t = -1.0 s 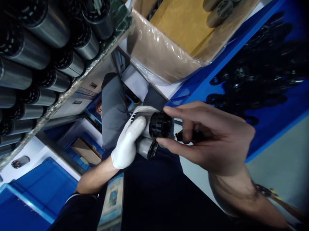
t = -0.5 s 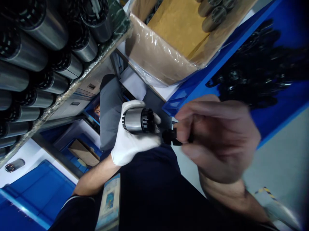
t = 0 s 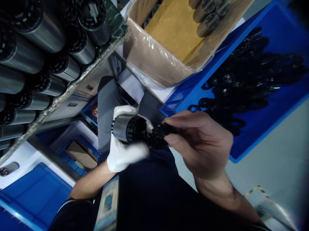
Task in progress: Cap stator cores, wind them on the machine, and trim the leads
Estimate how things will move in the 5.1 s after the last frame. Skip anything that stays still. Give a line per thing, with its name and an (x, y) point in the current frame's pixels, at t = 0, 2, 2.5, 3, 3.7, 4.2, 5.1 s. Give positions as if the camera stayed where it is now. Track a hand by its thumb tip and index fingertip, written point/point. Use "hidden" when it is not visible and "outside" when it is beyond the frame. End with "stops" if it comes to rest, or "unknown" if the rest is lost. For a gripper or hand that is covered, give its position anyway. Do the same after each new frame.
steel stator core: (128, 128) outside outside hidden hidden hidden hidden
left hand: (149, 145)/(134, 112) outside outside (89, 138)/(69, 116) outside outside (121, 114)/(154, 109)

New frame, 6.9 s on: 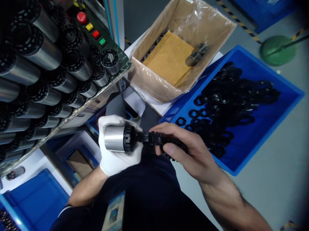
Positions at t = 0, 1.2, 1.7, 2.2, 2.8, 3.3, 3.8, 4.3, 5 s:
steel stator core: hidden (137, 125) (137, 125) (134, 127) (123, 120) (135, 130) (138, 134) (139, 137) (132, 133)
steel stator core: hidden (137, 147) (137, 147) (134, 148) (151, 150) (137, 146) (138, 152) (136, 155) (135, 154)
bunch of black plastic caps: (167, 142) (169, 154) (168, 153) (164, 154) (172, 150) (157, 141) (164, 140) (165, 145) (172, 135)
right hand: (157, 148)/(149, 136) (143, 153)/(144, 148) (142, 153)/(143, 146) (140, 155)/(140, 148) (143, 160)/(147, 139) (138, 140)/(154, 142) (141, 142)/(149, 139) (143, 145)/(140, 130) (170, 125)/(165, 127)

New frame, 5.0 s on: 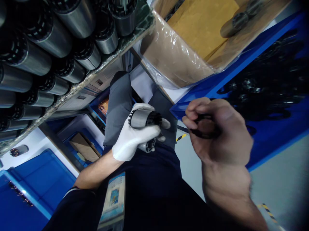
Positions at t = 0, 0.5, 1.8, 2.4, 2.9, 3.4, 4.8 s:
steel stator core: (144, 119) (141, 109) (141, 122) outside outside hidden hidden
steel stator core: (147, 146) (143, 133) (141, 148) hidden hidden hidden hidden
bunch of black plastic caps: (207, 126) (168, 127) hidden hidden hidden hidden hidden
left hand: (162, 127)/(152, 112) (134, 96)/(142, 102) (137, 108)/(148, 108) outside outside (31, 170)/outside outside
right hand: (208, 112)/(195, 114) (170, 137)/(173, 134) unknown

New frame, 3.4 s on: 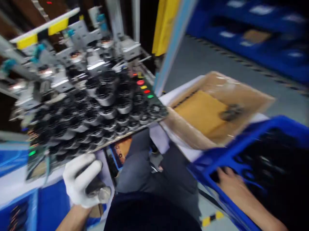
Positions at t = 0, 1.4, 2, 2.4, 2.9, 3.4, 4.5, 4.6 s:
steel stator core: hidden (255, 103) (168, 168) (172, 173) (177, 180) (179, 183) (164, 170) (163, 169)
steel stator core: hidden (246, 120) (171, 187) (174, 192) (180, 200) (179, 201) (170, 191) (169, 190)
bunch of black plastic caps: hidden (244, 178) (275, 193) (215, 217) (222, 227) (219, 225) (203, 194) (203, 197)
left hand: (108, 181)/(101, 161) (253, 111)/(255, 111) (172, 169)/(172, 161) unknown
right hand: (195, 167)/(197, 160) (242, 191)/(215, 170) (248, 184)/(262, 180) (188, 193)/(190, 201) (185, 197)/(194, 204) (185, 194)/(195, 205) (185, 187)/(189, 185) (185, 190)/(187, 186)

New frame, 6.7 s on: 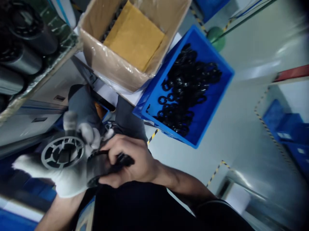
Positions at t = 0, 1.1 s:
steel stator core: (63, 154) (108, 135)
steel stator core: (98, 168) (112, 158)
bunch of black plastic caps: (124, 160) (177, 112)
left hand: (33, 152)/(77, 132) (96, 122)/(114, 128)
right hand: (91, 186)/(112, 169) (175, 107)/(166, 99)

